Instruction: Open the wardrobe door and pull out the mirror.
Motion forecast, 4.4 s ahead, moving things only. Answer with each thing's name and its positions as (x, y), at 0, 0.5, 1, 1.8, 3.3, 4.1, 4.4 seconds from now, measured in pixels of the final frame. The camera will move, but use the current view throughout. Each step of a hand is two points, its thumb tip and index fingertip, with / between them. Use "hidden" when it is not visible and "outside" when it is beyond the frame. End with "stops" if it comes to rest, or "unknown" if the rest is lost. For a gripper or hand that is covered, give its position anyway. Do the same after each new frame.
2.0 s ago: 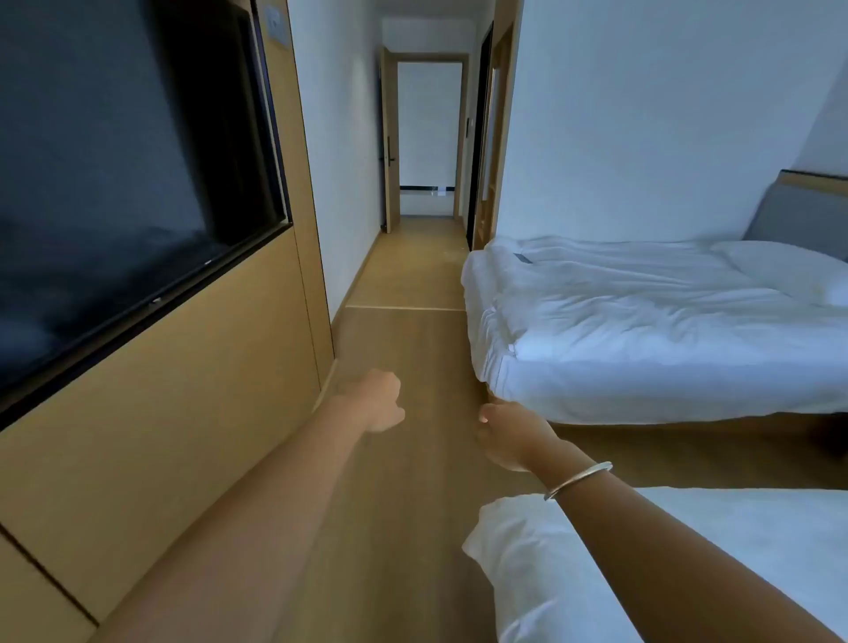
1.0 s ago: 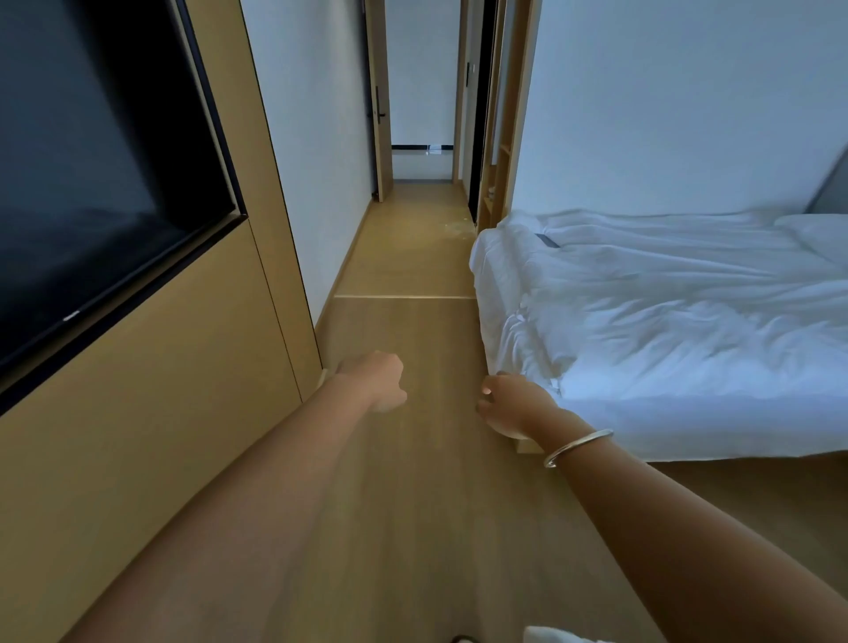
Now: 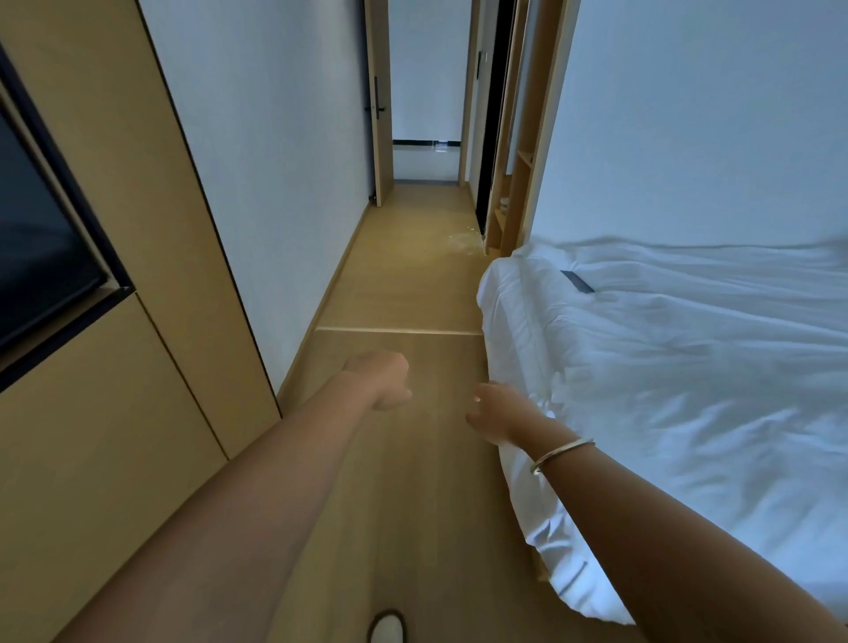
left hand: (403, 388)/(393, 387) (384, 268)/(375, 269) (405, 237)/(399, 242) (439, 191)/(434, 195) (463, 148)/(463, 151) (492, 142)/(490, 145) (495, 136)/(492, 139)
right hand: (471, 407)/(475, 398) (430, 286)/(435, 286) (441, 248)/(444, 251) (464, 200)/(466, 203) (477, 156)/(480, 160) (501, 146)/(504, 150) (501, 137)/(502, 141)

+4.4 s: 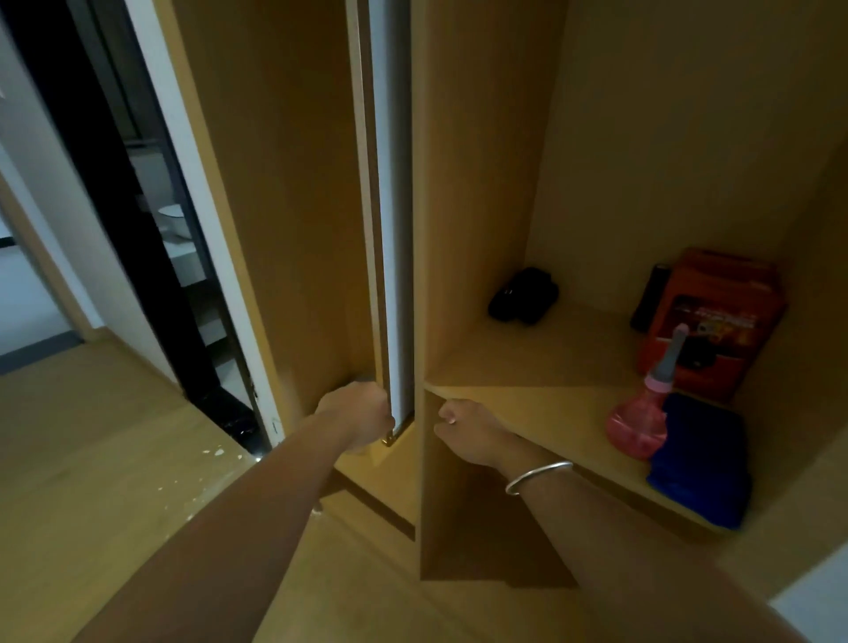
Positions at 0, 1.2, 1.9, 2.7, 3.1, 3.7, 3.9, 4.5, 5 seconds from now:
metal-framed full-length mirror: (392, 212) (384, 170) (325, 166) (275, 188) (335, 185) (362, 157) (380, 151) (397, 153) (394, 164)
left hand: (389, 412)/(379, 427) (350, 322)/(346, 330) (292, 323)/(291, 329) (299, 305)/(305, 311) (278, 226)/(292, 219) (273, 183)/(270, 162) (290, 185)/(291, 171) (309, 183)/(308, 174) (341, 238)/(347, 243)
right hand: (438, 418)/(436, 423) (350, 219)/(381, 213) (326, 235)/(336, 235) (326, 287)/(321, 287) (426, 270)/(445, 275) (491, 253)/(492, 265) (498, 241)/(492, 246) (508, 242)/(501, 244) (622, 296)/(636, 298)

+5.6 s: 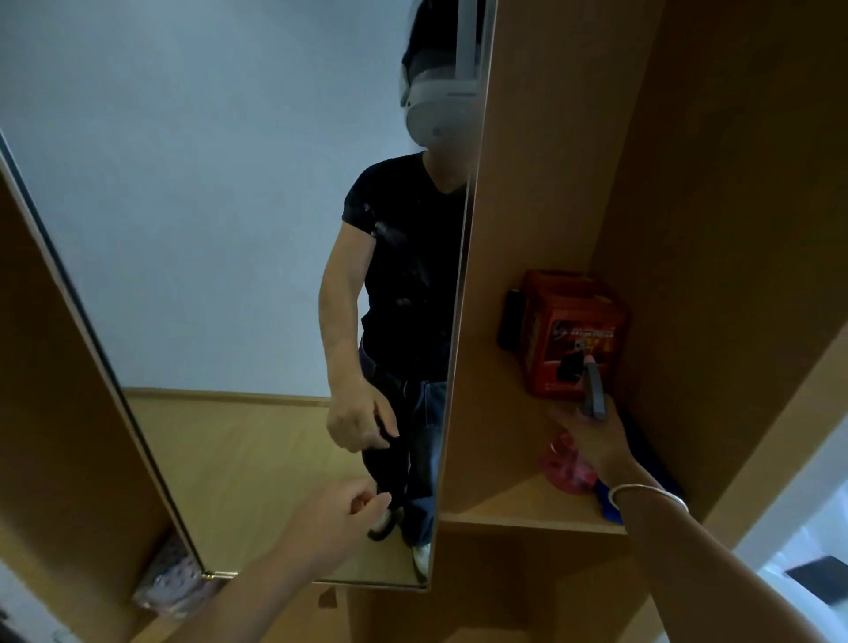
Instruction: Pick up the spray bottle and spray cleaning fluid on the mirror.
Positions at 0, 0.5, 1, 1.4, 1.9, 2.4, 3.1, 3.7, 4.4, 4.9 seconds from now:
pink spray bottle: (575, 444) (565, 454) outside hidden hidden hidden hidden hidden hidden hidden
left hand: (390, 485)/(365, 515) (368, 514)/(346, 545) (158, 570)/(127, 607) outside unknown
right hand: (548, 413)/(575, 395) (569, 388)/(581, 373) (412, 326)/(427, 256) unknown

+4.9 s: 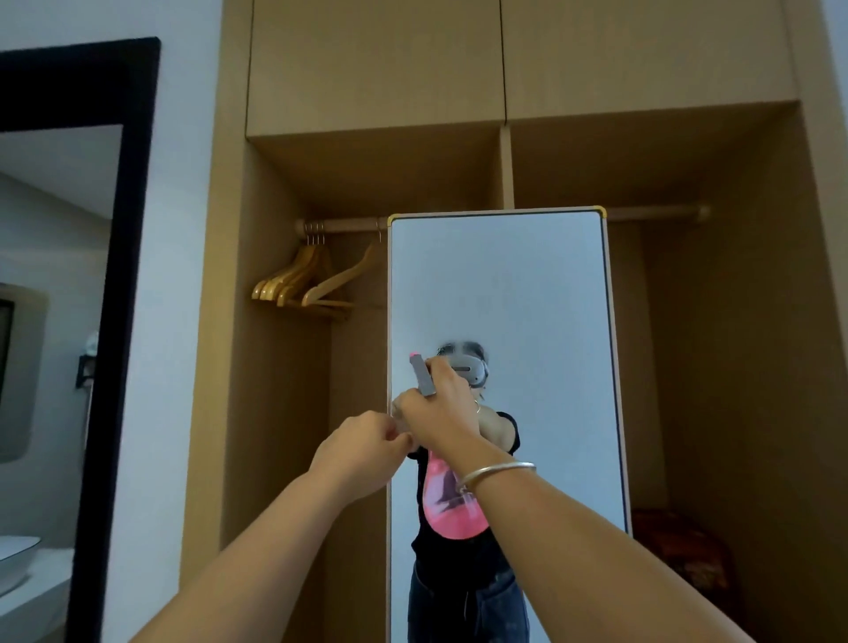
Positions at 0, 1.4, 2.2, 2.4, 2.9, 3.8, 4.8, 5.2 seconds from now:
pink spray bottle: (448, 471) (548, 442) (626, 534) (600, 569) outside outside outside outside
left hand: (414, 430)/(404, 453) (449, 439)/(437, 460) (497, 466)/(483, 489) (480, 483)/(464, 509) (413, 571)/(402, 589) outside outside outside
right hand: (407, 395)/(416, 372) (525, 363)/(522, 360) (606, 439)/(603, 455) (566, 475)/(559, 469) (452, 550)/(455, 547) (575, 581)/(574, 575) outside outside

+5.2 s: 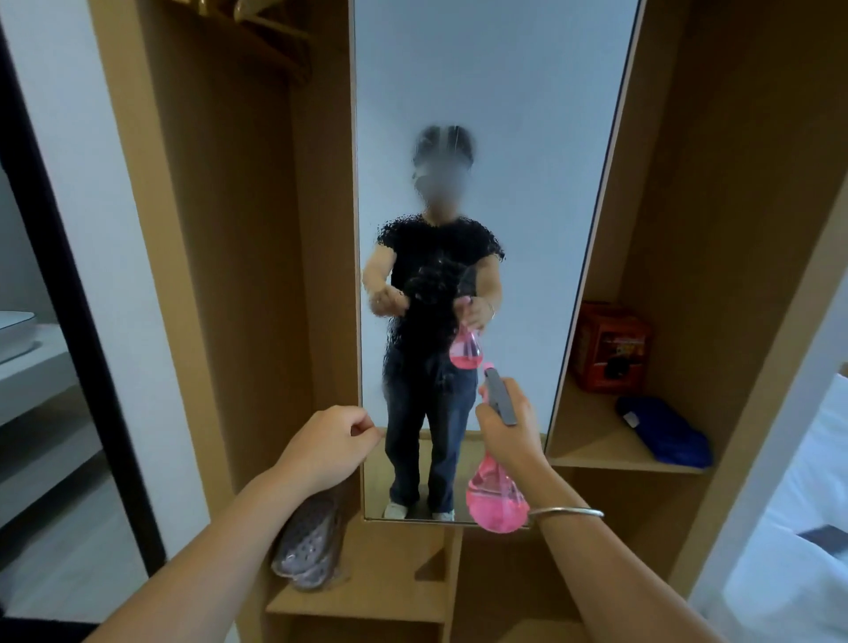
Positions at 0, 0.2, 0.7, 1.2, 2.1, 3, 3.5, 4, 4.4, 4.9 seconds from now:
pink spray bottle: (496, 467) (535, 473) (532, 505) (438, 556) outside (550, 611) (487, 520) (506, 500) (447, 477) (418, 369)
left hand: (386, 423)/(378, 445) (402, 427)/(394, 448) (412, 441)/(405, 462) (373, 493)/(367, 519) (382, 569)/(374, 604) (467, 561)/(460, 590) (422, 546)/(419, 571) (401, 468)/(392, 491) (410, 448)/(405, 466) (385, 359)/(383, 377)
right hand: (481, 402)/(480, 387) (518, 404)/(515, 393) (501, 428)/(500, 421) (411, 474)/(415, 462) (429, 590)/(435, 567) (520, 550)/(522, 534) (467, 462)/(470, 457) (525, 453)/(533, 440) (453, 429)/(450, 431) (418, 329)/(419, 326)

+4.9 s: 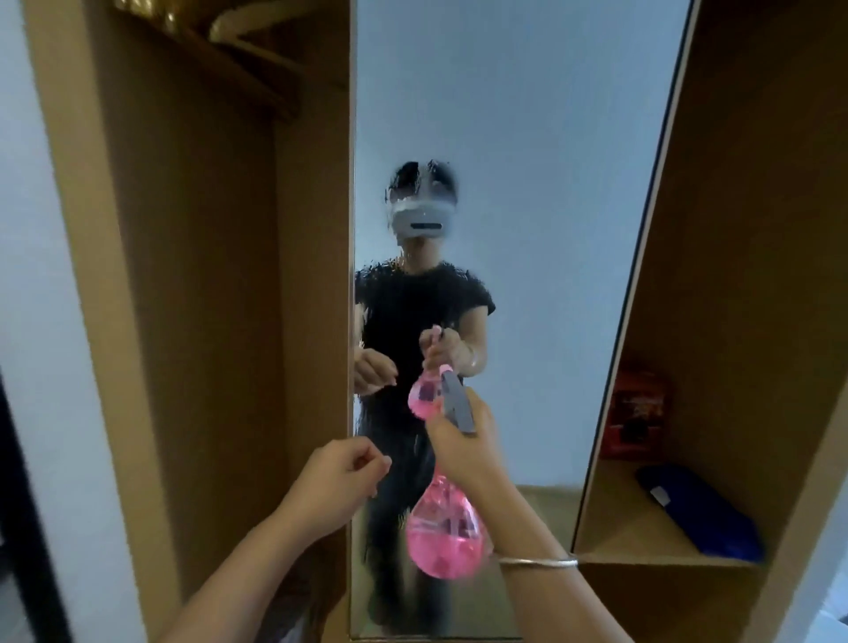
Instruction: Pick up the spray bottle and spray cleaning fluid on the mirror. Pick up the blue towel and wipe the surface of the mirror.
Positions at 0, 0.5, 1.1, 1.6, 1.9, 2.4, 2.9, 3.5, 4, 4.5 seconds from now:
pink spray bottle: (445, 493) (583, 348) (516, 368) (570, 473) (676, 505) (682, 486) (657, 482) stops
left hand: (388, 455)/(386, 479) (427, 371)/(418, 395) (430, 350)/(422, 375) (425, 379)/(413, 404) (504, 429)/(494, 450) (669, 452)/(664, 469) (664, 460)/(667, 474) (674, 473)/(670, 488) (681, 496)/(679, 513) (683, 510)/(684, 528)
right hand: (431, 415)/(433, 411) (568, 269)/(570, 267) (467, 277)/(478, 281) (562, 394)/(554, 367) (675, 432)/(678, 421) (659, 445)/(664, 428) (630, 454)/(633, 439) (673, 479)/(676, 464) (666, 502)/(671, 473) (709, 497)/(709, 484)

